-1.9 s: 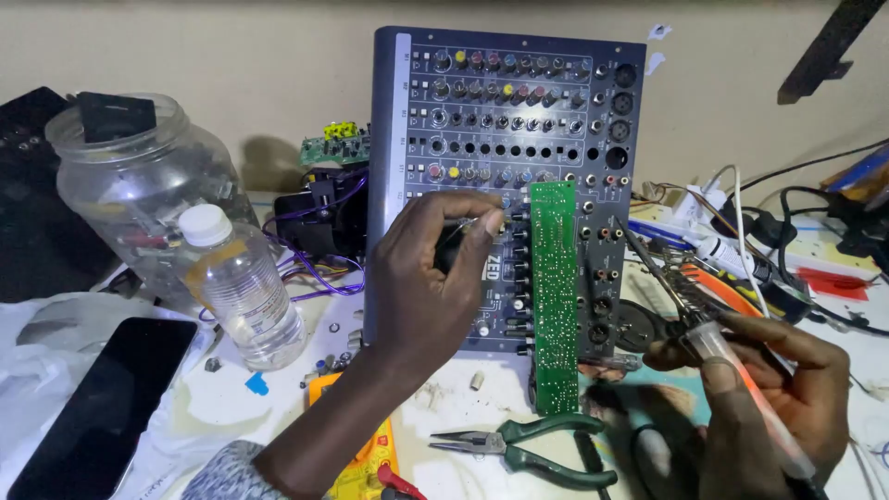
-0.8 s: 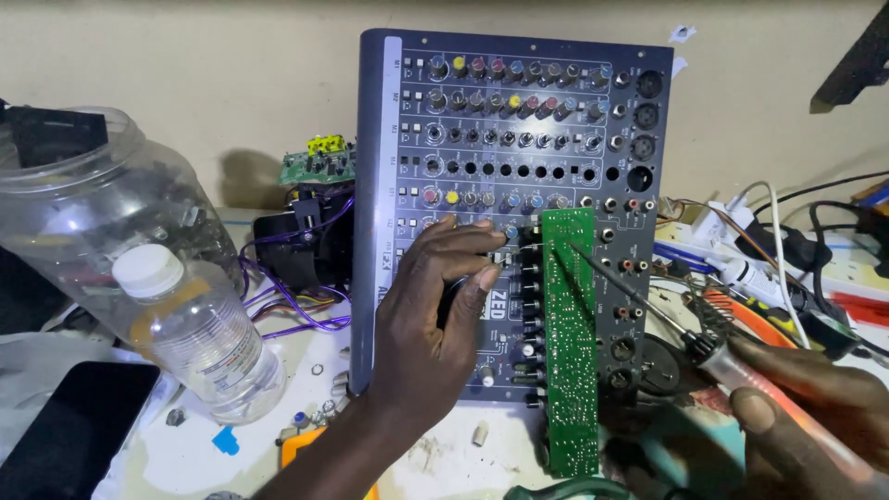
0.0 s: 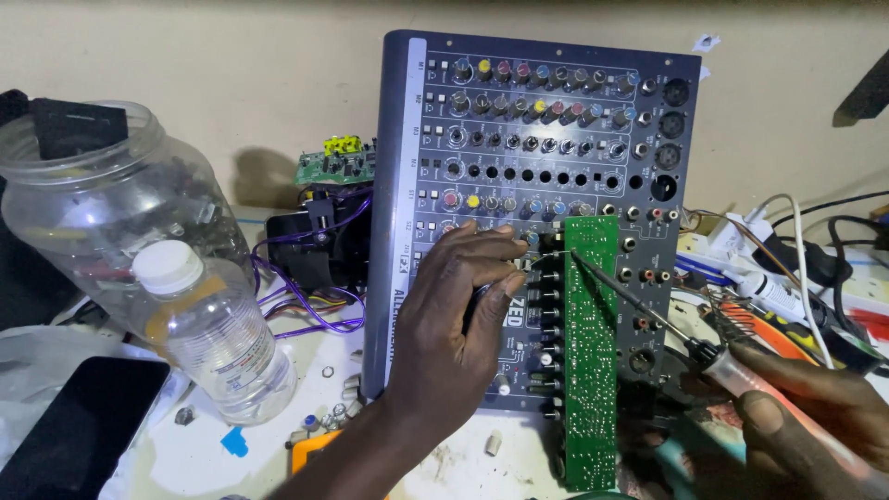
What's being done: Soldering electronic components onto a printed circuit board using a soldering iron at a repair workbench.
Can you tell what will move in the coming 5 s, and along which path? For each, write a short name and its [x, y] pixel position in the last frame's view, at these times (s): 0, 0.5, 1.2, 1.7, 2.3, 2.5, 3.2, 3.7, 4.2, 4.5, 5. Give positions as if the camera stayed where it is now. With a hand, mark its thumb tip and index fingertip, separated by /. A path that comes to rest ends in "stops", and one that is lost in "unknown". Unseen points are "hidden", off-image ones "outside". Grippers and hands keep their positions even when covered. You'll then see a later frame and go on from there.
soldering iron with clear handle: [711, 357] [709, 357] [727, 354] [714, 349] [727, 321] [726, 335] [717, 329] stops
right hand: [749, 401]/[722, 350] [752, 398]/[732, 345] [785, 360]/[758, 320] [768, 370]/[752, 361] [754, 342]/[767, 339] [759, 353]/[767, 351] [751, 339]/[769, 354] [756, 336]/[767, 358] [760, 343]/[769, 352] [750, 339]/[762, 345] [755, 334]/[767, 353]

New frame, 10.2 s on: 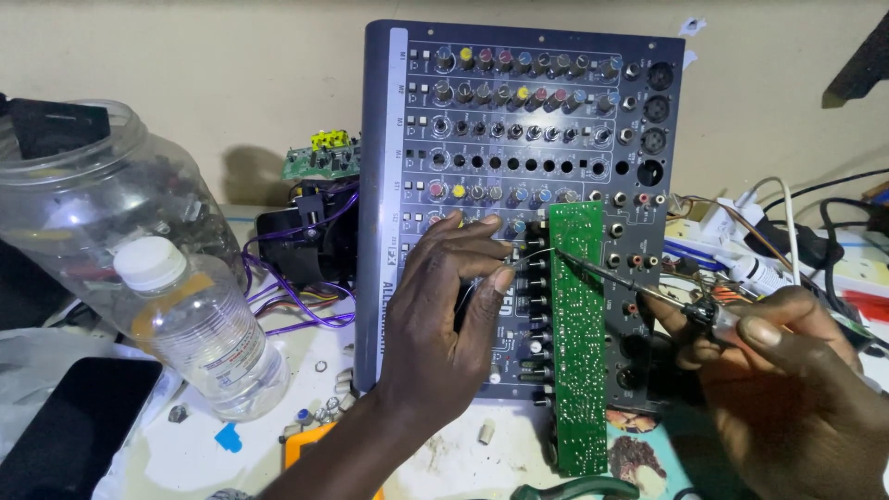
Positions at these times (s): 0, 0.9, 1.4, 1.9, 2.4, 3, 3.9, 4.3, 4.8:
soldering iron with clear handle: [707, 318] [710, 322] [710, 325] [709, 324] [705, 322] [752, 336] [705, 335] stops
right hand: [753, 326]/[755, 333] [758, 337]/[769, 333] [753, 338]/[763, 339] [751, 337]/[761, 343] [742, 337]/[750, 339] [784, 351]/[802, 368] [737, 346]/[737, 353] stops

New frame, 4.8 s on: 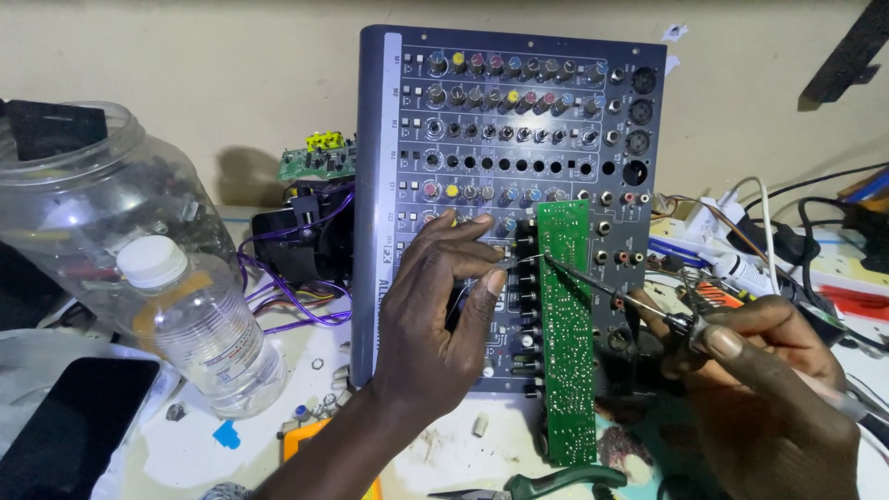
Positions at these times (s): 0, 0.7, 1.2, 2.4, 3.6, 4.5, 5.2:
soldering iron with clear handle: [688, 328] [697, 325] [688, 327] [695, 326] [711, 309] [702, 316] [698, 317]
right hand: [712, 337]/[718, 345] [731, 329]/[730, 343] [718, 335]/[726, 342] [731, 327]/[734, 343] [727, 340]/[747, 305] [714, 333]/[729, 315] [716, 335]/[730, 323]

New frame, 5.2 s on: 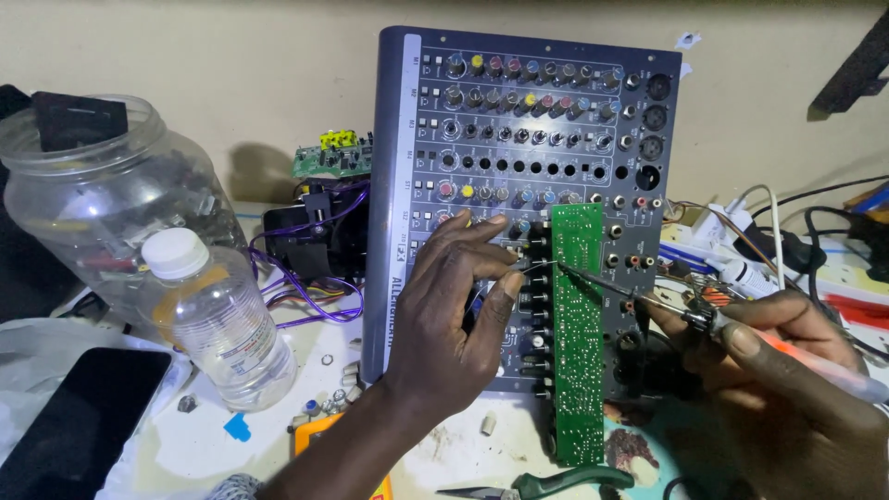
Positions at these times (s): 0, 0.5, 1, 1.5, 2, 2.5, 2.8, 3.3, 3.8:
soldering iron with clear handle: [707, 321] [710, 322] [706, 322] [708, 324] [837, 297] [744, 261] [760, 243] [742, 268] [739, 270]
right hand: [725, 340]/[739, 327] [724, 339]/[739, 325] [729, 339]/[737, 327] [724, 342]/[738, 330] [769, 397]/[856, 303] [765, 290]/[776, 267] [809, 236]/[790, 249] [783, 243]/[769, 277] [786, 253]/[777, 265]

